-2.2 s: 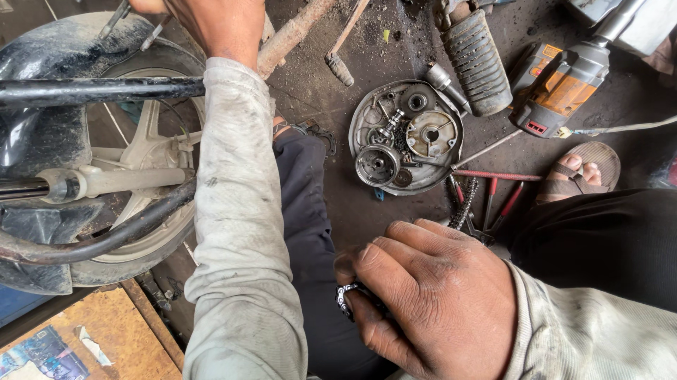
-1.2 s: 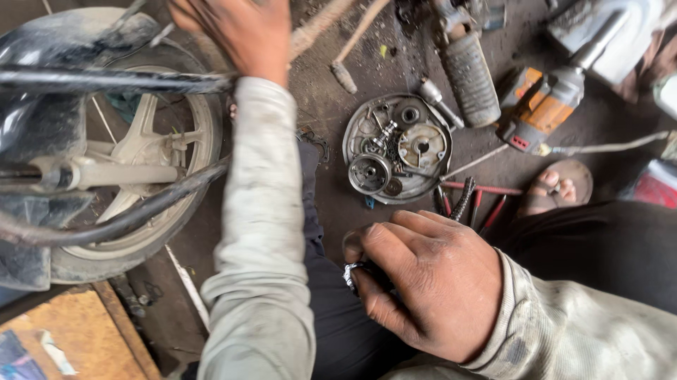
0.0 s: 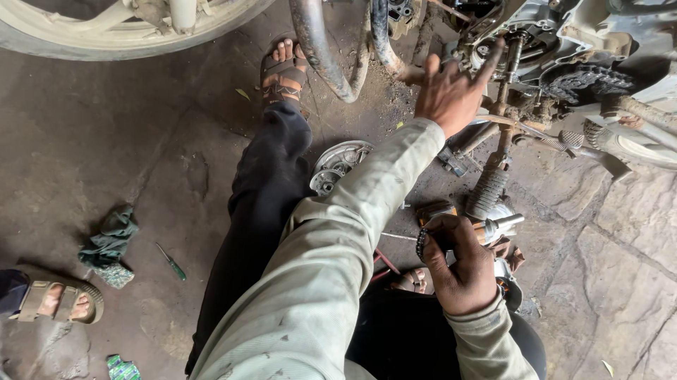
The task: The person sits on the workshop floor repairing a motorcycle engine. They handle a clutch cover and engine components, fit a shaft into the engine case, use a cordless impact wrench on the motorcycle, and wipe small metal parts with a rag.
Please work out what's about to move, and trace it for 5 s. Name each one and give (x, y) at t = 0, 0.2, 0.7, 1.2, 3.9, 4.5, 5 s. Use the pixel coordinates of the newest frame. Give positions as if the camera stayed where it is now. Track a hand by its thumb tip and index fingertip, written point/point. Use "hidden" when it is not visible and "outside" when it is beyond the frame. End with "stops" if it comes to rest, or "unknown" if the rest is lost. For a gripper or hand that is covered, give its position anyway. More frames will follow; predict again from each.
small metal timing chain: (422, 244) (422, 242) (446, 221) (411, 195) (359, 204) stops
left hand: (477, 89)/(501, 39) (478, 89)/(501, 39) (483, 107)/(499, 84) (417, 160)/(431, 139) unknown
right hand: (429, 240)/(434, 225) (425, 235)/(430, 221) (436, 221)/(439, 209) (420, 204)/(423, 197) (337, 280)/(358, 246) (501, 120)/(512, 115) (491, 69)/(502, 81)

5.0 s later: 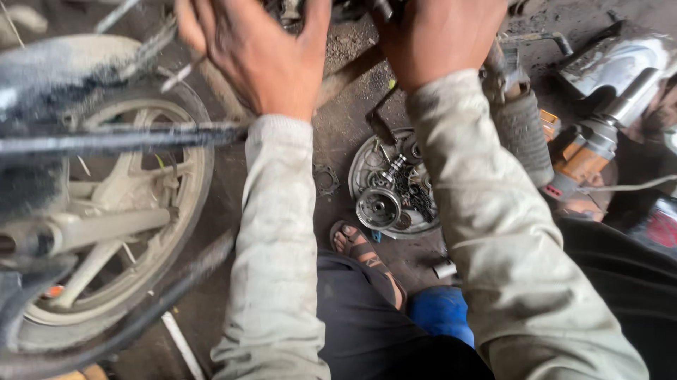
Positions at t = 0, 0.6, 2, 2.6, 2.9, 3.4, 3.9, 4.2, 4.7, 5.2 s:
left hand: outside (308, 26)/outside (303, 36)/outside (310, 21)/outside (305, 21)/outside (303, 26)/outside (305, 23)/outside (304, 31)/outside (311, 15)/outside (304, 22)/outside
right hand: (378, 1)/outside (394, 10)/outside (386, 12)/(398, 7) (382, 14)/(395, 9) (379, 10)/(395, 4) (372, 8)/(396, 10) (381, 12)/(395, 8) (378, 11)/(395, 11) (383, 14)/(396, 9) (379, 10)/(395, 10)

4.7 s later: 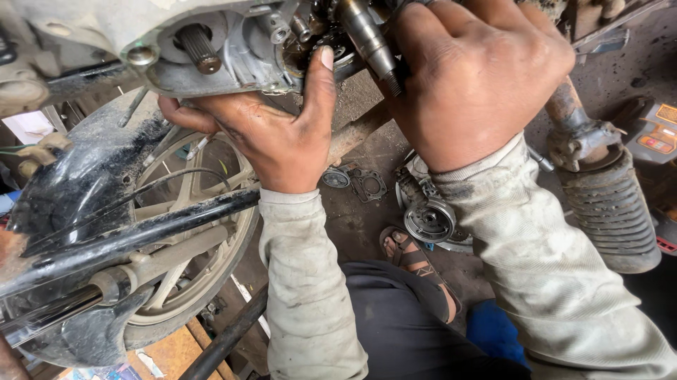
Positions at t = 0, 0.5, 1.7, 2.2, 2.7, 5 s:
right hand: (411, 63)/(427, 59) (405, 59)/(425, 59) (404, 68)/(431, 63) (394, 62)/(425, 49) (395, 58)/(429, 54) unknown

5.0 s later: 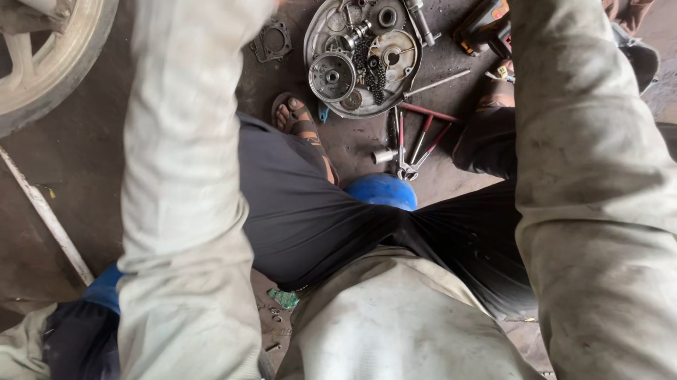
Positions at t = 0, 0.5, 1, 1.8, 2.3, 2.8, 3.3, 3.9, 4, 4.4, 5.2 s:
orange and grey cordless impact wrench: (489, 28) (489, 28) (489, 28) (489, 28) (489, 28) (489, 28) (529, 9) (540, 76) (525, 104) (466, 164) (418, 23)
long steel socket: hidden hidden hidden outside outside outside outside (667, 58) (648, 98) (583, 190) outside

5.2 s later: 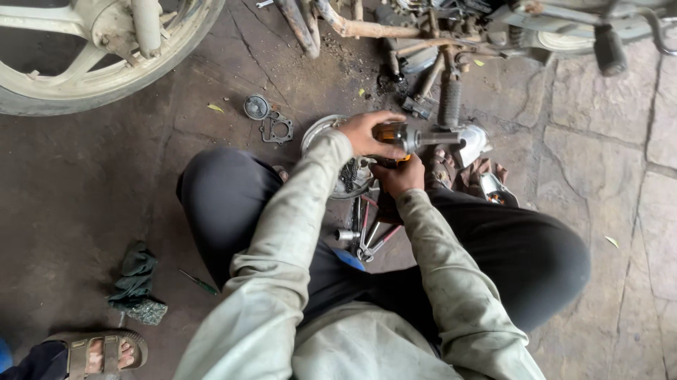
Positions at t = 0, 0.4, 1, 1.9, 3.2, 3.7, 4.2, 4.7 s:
orange and grey cordless impact wrench: (394, 141) (368, 120) (371, 88) (361, 96) (367, 94) (365, 96) (366, 136) (390, 146)
long steel socket: (440, 138) hidden hidden hidden hidden hidden (371, 69) (400, 95)
left hand: (401, 156)/(405, 119) (377, 84)/(376, 83) (379, 43)/(378, 41) unknown
right hand: (372, 168)/(387, 154) (354, 130)/(369, 116) (361, 74)/(363, 71) (375, 68)/(355, 76) (360, 78)/(355, 83) (356, 86)/(347, 85) (344, 141)/(338, 136) (380, 165)/(396, 154)

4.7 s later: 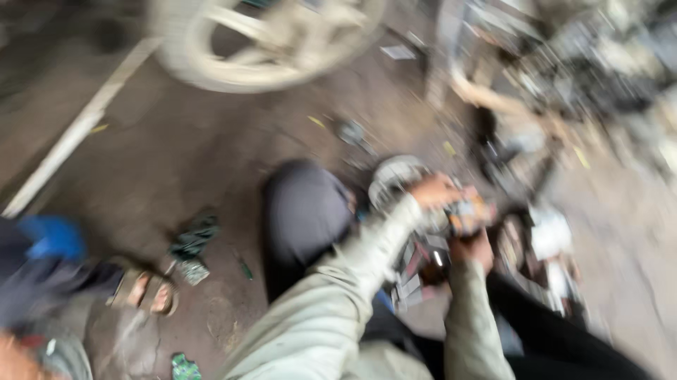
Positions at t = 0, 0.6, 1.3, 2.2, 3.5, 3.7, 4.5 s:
orange and grey cordless impact wrench: (468, 214) (610, 264) outside (653, 279) (647, 261) stops
long steel socket: (499, 167) (560, 236) (517, 202) (468, 200) (469, 201) (504, 215) (422, 198)
left hand: (472, 195)/(451, 200) (582, 284)/(595, 236) (536, 215)/(524, 212) (478, 209)/(473, 207) (484, 214)/(476, 206) (526, 232)/(524, 224) (429, 205)/(432, 193)
right hand: (450, 229)/(470, 224) (582, 292)/(675, 254) outside (630, 285)/outside outside outside (570, 243)/(586, 229)

